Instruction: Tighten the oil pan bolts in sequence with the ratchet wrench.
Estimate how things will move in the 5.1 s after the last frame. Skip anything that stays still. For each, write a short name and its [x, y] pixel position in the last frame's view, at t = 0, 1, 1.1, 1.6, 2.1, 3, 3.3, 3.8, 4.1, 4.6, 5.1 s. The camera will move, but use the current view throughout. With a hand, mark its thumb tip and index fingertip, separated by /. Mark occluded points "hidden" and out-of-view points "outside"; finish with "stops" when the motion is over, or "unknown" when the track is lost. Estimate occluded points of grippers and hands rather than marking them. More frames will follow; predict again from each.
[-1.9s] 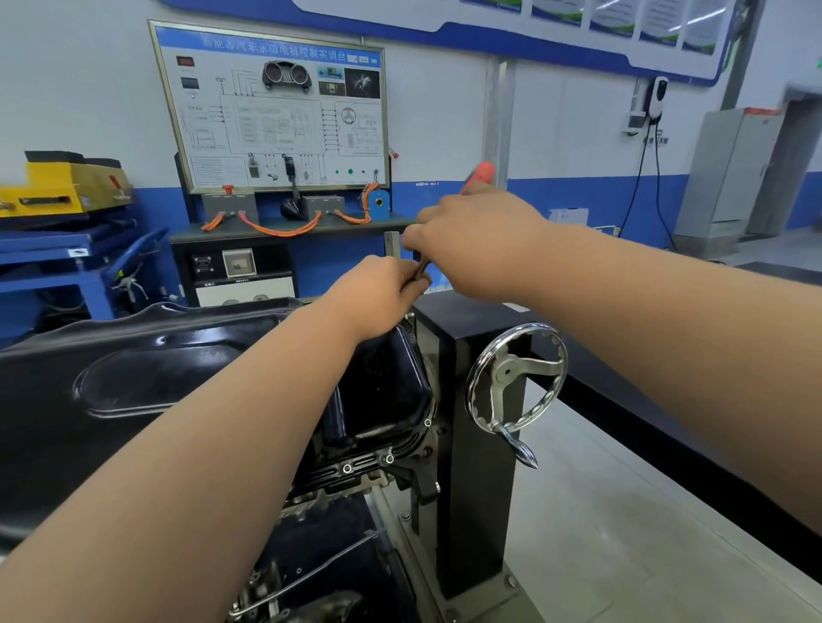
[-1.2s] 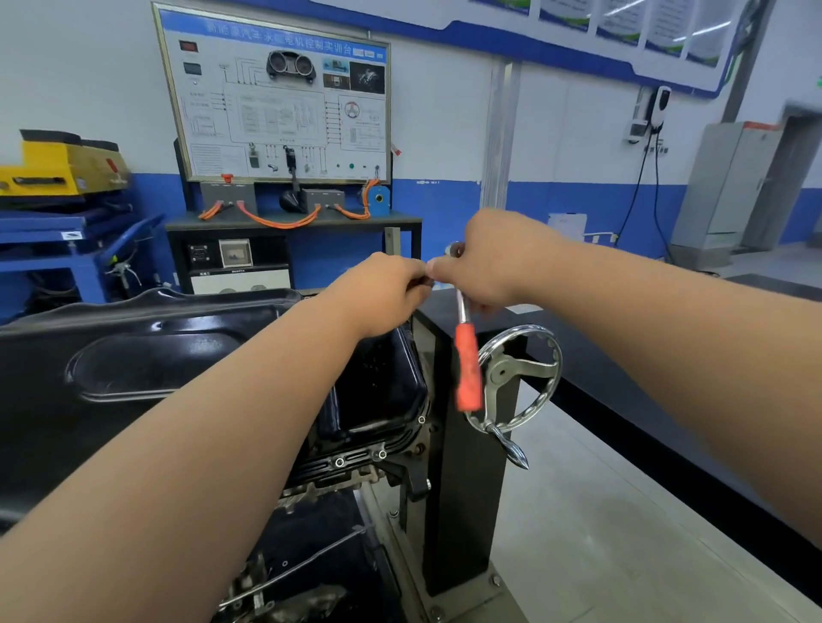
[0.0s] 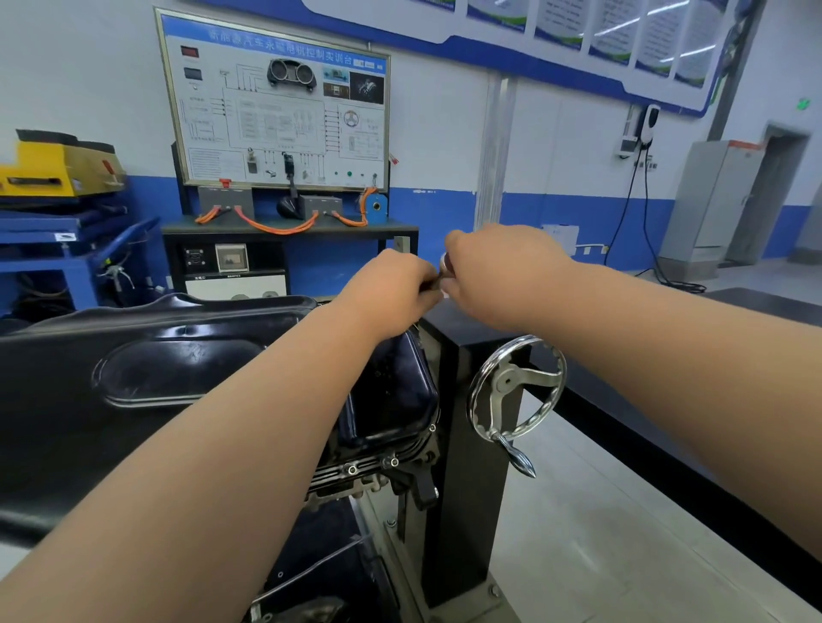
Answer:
red-handled ratchet wrench with extension: [450, 272] [502, 318] [444, 277] [463, 257] [480, 237] [507, 280] [519, 260] [533, 393] [561, 449] [532, 454] [532, 442]
left hand: [434, 285]/[422, 297] [428, 285]/[421, 297] [428, 291]/[421, 297] [434, 290]/[421, 297] [429, 288]/[418, 296] [428, 289]/[424, 295] [429, 299]/[425, 300] [474, 404]/[500, 402] [502, 438]/[522, 426] [474, 433]/[502, 428] [471, 430]/[500, 427]
right hand: [445, 265]/[459, 267] [432, 270]/[433, 271] [428, 278]/[431, 275] [440, 247]/[450, 262] [407, 249]/[443, 260] [448, 237]/[461, 248] [457, 234]/[462, 241] [543, 369]/[547, 392] [576, 427]/[584, 454] [534, 446]/[539, 460] [529, 430]/[533, 446]

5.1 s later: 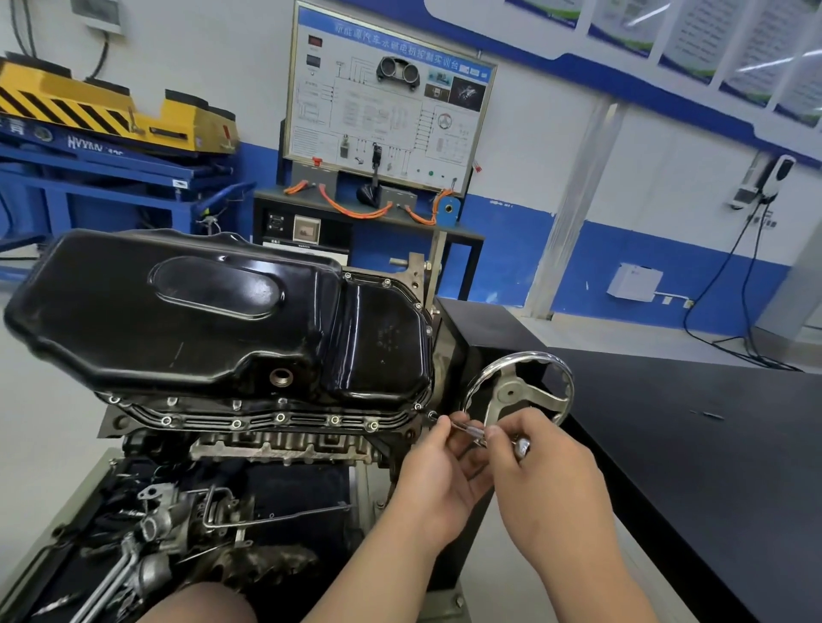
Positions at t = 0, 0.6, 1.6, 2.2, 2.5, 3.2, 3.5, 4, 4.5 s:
red-handled ratchet wrench with extension: [495, 439] [508, 431] [522, 385] [534, 447] [495, 398] [500, 407] [497, 405] [487, 403] [442, 435]
left hand: [447, 417]/[473, 421] [445, 404]/[465, 409] [455, 389]/[475, 408] [465, 397]/[493, 401] [470, 395]/[485, 412] [462, 393]/[490, 404] [458, 392]/[486, 403] [453, 388]/[484, 400] [476, 396]/[469, 424]
right hand: [489, 422]/[489, 438] [478, 425]/[492, 403] [479, 401]/[479, 383] [471, 402]/[505, 406] [485, 402]/[483, 381] [475, 412]/[505, 414] [489, 413]/[493, 393] [479, 401]/[482, 387] [465, 319]/[464, 395]

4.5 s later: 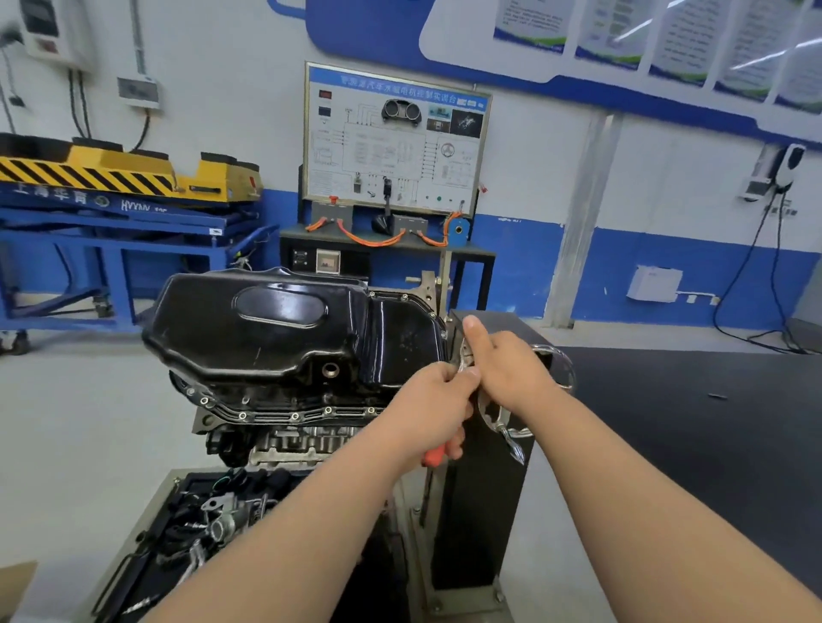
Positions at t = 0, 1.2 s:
red-handled ratchet wrench with extension: [453, 401] [492, 370]
left hand: [476, 368]/[473, 390] [504, 355]/[481, 343]
right hand: [464, 313]/[469, 372] [426, 373]/[423, 367]

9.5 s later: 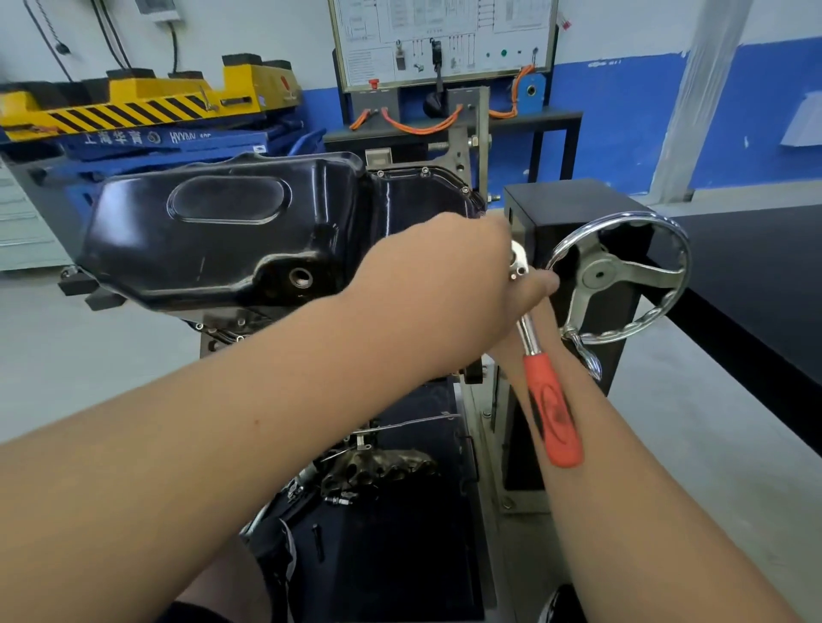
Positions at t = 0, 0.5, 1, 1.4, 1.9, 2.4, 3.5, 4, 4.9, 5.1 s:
red-handled ratchet wrench with extension: [533, 352] [487, 314] [529, 331] [554, 322] [537, 318] [577, 278] [575, 280] [513, 316] [570, 316] [560, 338]
left hand: [552, 269]/[489, 263] [515, 216]/[515, 225] [500, 273]/[520, 230] [526, 290]/[547, 203] [507, 269]/[513, 261] [506, 251]/[480, 275] [497, 254]/[472, 274] [491, 260]/[465, 280] [497, 268]/[488, 299] [482, 294]/[482, 315]

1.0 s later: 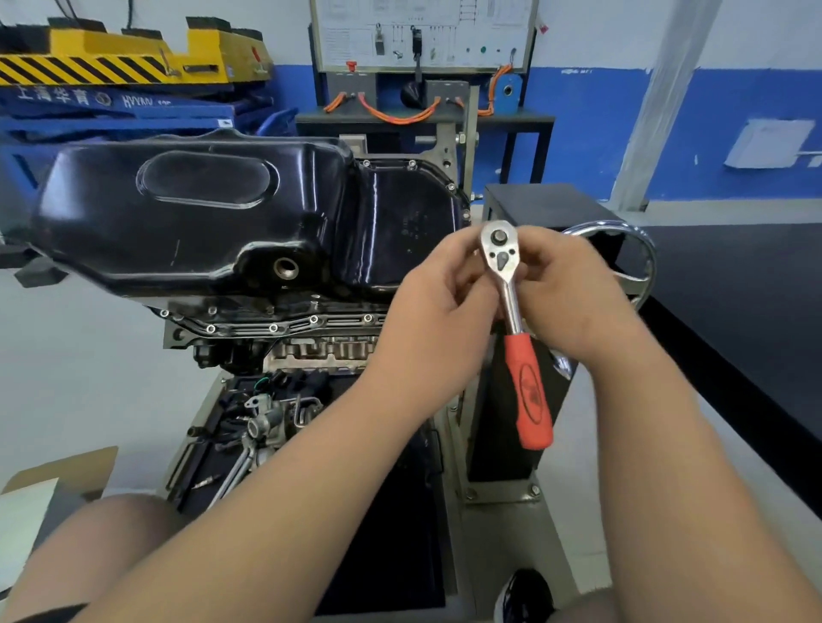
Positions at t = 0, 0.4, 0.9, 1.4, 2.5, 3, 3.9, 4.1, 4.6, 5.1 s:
red-handled ratchet wrench with extension: [516, 331] [544, 324] [524, 319] [565, 282] [564, 284] [502, 316] [556, 318] [546, 339] [520, 332] [474, 333]
left hand: [493, 274]/[517, 233] [517, 292]/[544, 209] [495, 269]/[499, 262] [495, 252]/[468, 274] [486, 253]/[463, 272] [481, 260]/[454, 278] [485, 268]/[474, 298] [469, 292]/[468, 313] [446, 265]/[452, 276] [463, 267]/[469, 284]
right hand: [488, 274]/[476, 266] [491, 266]/[556, 291] [488, 241]/[558, 286] [477, 235]/[533, 239] [465, 231]/[524, 233] [446, 235]/[530, 251] [472, 246]/[533, 268] [465, 274]/[519, 280] [464, 242]/[516, 265] [459, 235]/[515, 271]

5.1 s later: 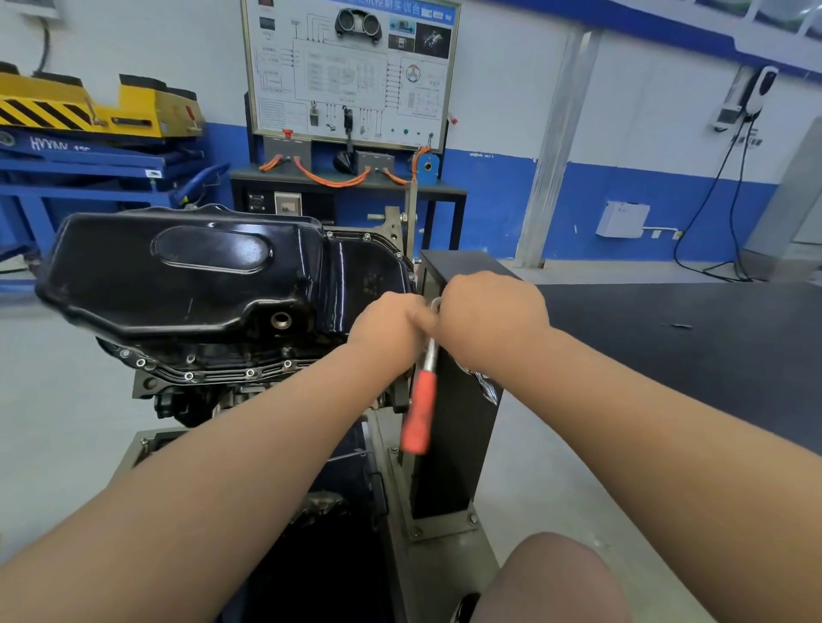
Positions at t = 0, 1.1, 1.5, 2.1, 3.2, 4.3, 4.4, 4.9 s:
red-handled ratchet wrench with extension: [428, 367] [451, 318] [469, 370] [493, 365] [473, 288] [490, 319] [490, 321] [495, 300]
left hand: [415, 319]/[420, 332] [440, 331]/[445, 334] [455, 308]/[445, 295] [441, 334]/[440, 297] [434, 332]/[437, 314] [449, 355]/[428, 322] [441, 359]/[428, 333] [418, 368]/[444, 384]
right hand: [418, 297]/[458, 322] [429, 321]/[456, 321] [430, 328]/[437, 343] [423, 324]/[449, 346] [418, 315]/[440, 322] [427, 307]/[433, 315] [428, 306]/[432, 314] [434, 291]/[436, 298]

